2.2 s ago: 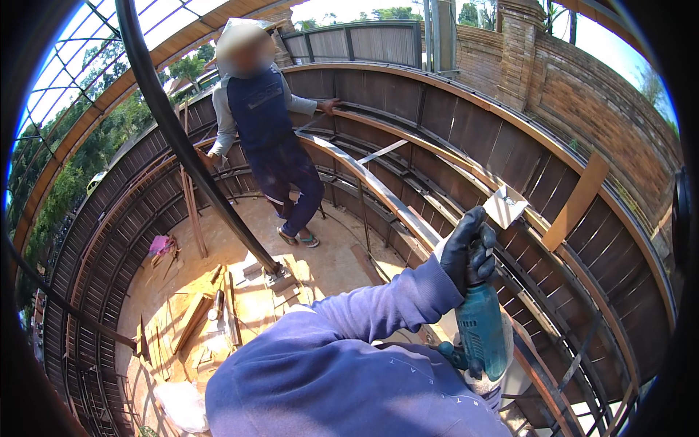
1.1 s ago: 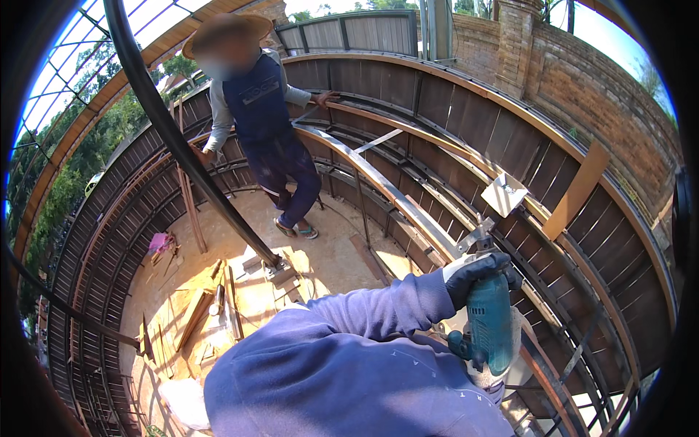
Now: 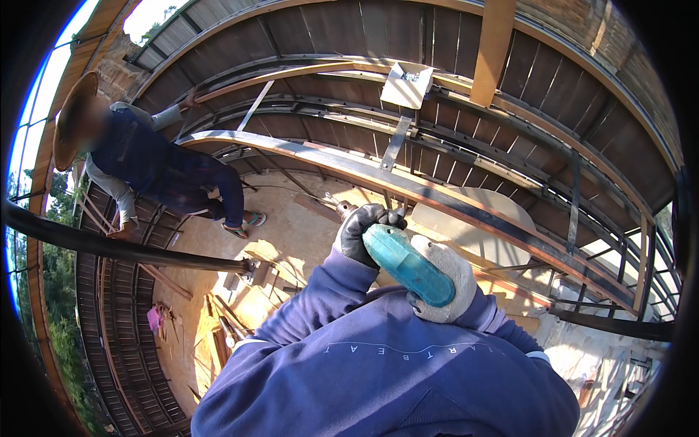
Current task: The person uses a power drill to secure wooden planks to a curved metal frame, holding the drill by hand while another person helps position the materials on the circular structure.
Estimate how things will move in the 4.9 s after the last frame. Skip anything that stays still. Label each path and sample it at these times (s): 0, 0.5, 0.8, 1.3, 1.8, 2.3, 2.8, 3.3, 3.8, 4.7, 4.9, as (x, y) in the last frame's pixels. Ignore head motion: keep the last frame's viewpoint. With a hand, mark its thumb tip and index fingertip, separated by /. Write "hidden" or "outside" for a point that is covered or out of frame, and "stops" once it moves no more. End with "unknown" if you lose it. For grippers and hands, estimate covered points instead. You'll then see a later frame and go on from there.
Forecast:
teal power drill: (406, 265) (445, 219) (434, 196) (413, 172) (405, 157) (391, 141) (390, 139) (395, 142) (384, 145) (417, 154) (416, 154)
left hand: (371, 213)/(378, 220) (410, 203)/(422, 205) (361, 152)/(355, 147) (366, 155)/(358, 165) stops
right hand: (413, 302)/(416, 256) (450, 252)/(460, 209) (442, 223)/(454, 190) (405, 186)/(434, 165) (400, 169)/(421, 149) (374, 134)/(412, 139) (377, 137)/(406, 131) (381, 140)/(413, 135) (363, 151)/(400, 141) (409, 163)/(427, 146) (407, 161)/(428, 147)

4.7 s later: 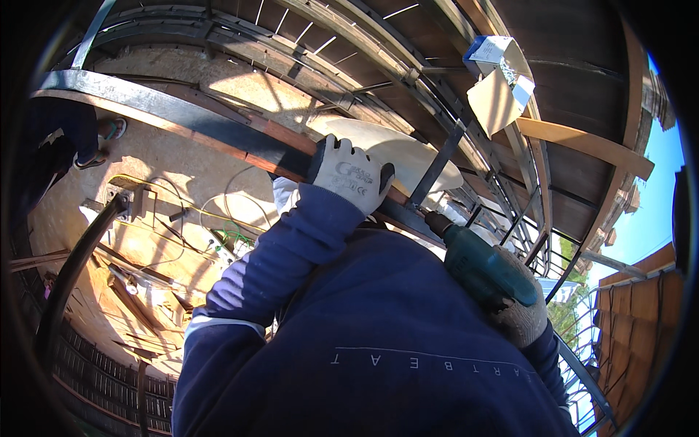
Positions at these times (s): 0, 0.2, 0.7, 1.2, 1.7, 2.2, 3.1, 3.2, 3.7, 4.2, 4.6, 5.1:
teal power drill: (483, 265) (483, 266) (485, 268) (487, 270) (487, 269) (480, 290) (469, 343) (472, 346) (479, 340) (504, 308) (511, 292) (514, 288)
left hand: (388, 172)/(362, 171) (388, 170)/(361, 170) (389, 171)/(362, 170) (389, 173)/(362, 170) (389, 172)/(362, 168) (385, 169)/(361, 160) (474, 233)/(476, 222) (474, 226)/(473, 210) (472, 232)/(461, 218) (471, 236)/(458, 228) (476, 244)/(465, 240) (481, 244)/(466, 240)
right hand: (482, 301)/(494, 256) (483, 303)/(494, 256) (486, 303)/(497, 255) (487, 302)/(498, 257) (487, 316)/(499, 258) (487, 322)/(490, 283) (455, 360)/(473, 342) (456, 362)/(473, 346) (468, 348)/(478, 341) (493, 322)/(505, 308) (509, 307)/(514, 287) (515, 305)/(518, 282)

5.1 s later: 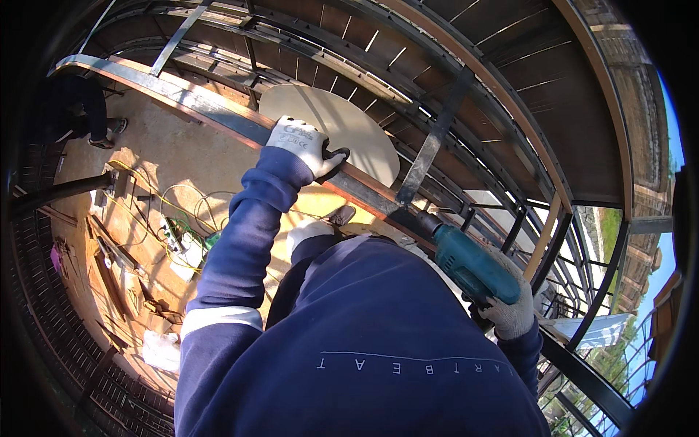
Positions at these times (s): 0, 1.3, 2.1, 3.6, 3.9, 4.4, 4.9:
teal power drill: (472, 263) (467, 258) (468, 257) (473, 248) (473, 247) (477, 250) (483, 270)
right hand: (477, 306)/(486, 253) (472, 297)/(488, 245) (473, 297)/(487, 246) (480, 276)/(491, 237) (479, 276)/(491, 238) (479, 295)/(492, 239) (486, 316)/(498, 261)

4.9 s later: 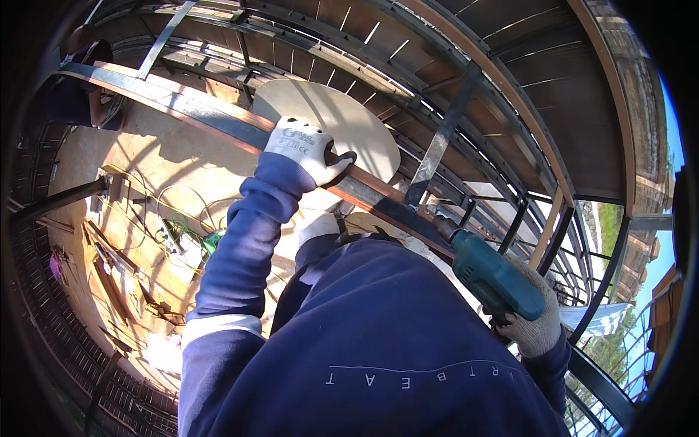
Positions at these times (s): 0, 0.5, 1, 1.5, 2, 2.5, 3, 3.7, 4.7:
teal power drill: (491, 274) (479, 290) (480, 310) (489, 321) (531, 347) (534, 328) (539, 321) (547, 313) (553, 313)
left hand: (348, 158)/(324, 152) (339, 153)/(314, 146) (314, 128)/(306, 124) (328, 132)/(319, 119) (452, 248)/(472, 224) (441, 266)/(457, 227) (426, 258)/(436, 229) (422, 246)/(434, 237) (425, 254)/(434, 238)
right hand: (495, 321)/(505, 264) (474, 327)/(493, 284) (464, 340)/(488, 310) (476, 346)/(493, 322) (524, 363)/(531, 352) (533, 342)/(538, 333) (540, 334)/(542, 326) (546, 326)/(555, 314) (566, 317)/(555, 314)

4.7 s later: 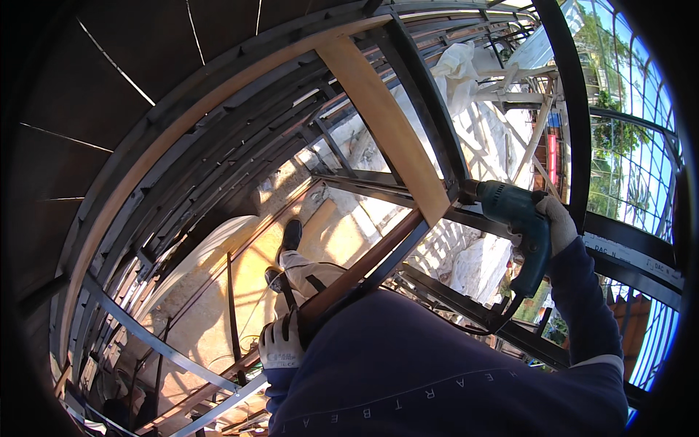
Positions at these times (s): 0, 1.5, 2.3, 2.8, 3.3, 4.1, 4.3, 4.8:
teal power drill: (513, 211) (519, 217) (464, 304) (380, 370) (369, 369) (357, 318) (322, 353) outside
left hand: (301, 334)/(290, 312) (302, 326)/(287, 302) (311, 340)/(296, 305) (279, 429)/(275, 412) (238, 385)/(224, 380) (242, 390)/(241, 381) (273, 381)/(266, 370) (259, 420)/(260, 420)
right hand: (539, 206)/(518, 203) (541, 221)/(531, 213) (488, 323)/(471, 287) (419, 378)/(395, 349) (414, 381)/(373, 340) (402, 314)/(367, 294) (373, 348)/(322, 339) outside

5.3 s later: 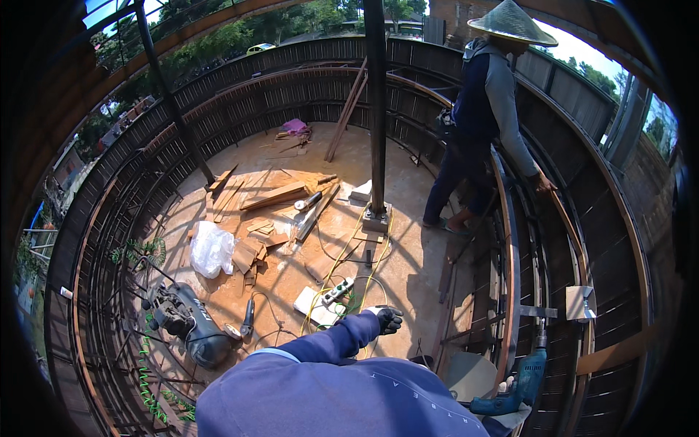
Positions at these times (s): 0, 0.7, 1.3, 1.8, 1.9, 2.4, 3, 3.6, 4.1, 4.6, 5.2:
teal power drill: (529, 381) (536, 391) (515, 423) (518, 421) (518, 423) (527, 418) (549, 377) (548, 257) (502, 186) (506, 180) (510, 187)
small metal screw: hidden hidden hidden hidden hidden hidden hidden (501, 189) (488, 148) (486, 146) (494, 151)
left hand: (403, 312)/(408, 309) (580, 272)/(581, 276) (582, 309)/(583, 308) (578, 320)/(581, 318) (578, 322)/(581, 318) (593, 306)/(595, 306) (507, 293)/(509, 302) (506, 191)/(510, 194) (479, 139)/(486, 140) (480, 137)/(484, 140) (490, 141)/(493, 144)
right hand: (520, 395)/(522, 376) (531, 403)/(533, 397) (506, 432)/(510, 428) (510, 427)/(513, 424) (509, 427)/(511, 427) (513, 425)/(523, 420) (547, 388)/(546, 381) (554, 266)/(552, 264) (504, 193)/(510, 190) (511, 185)/(515, 186) (509, 194)/(519, 195)

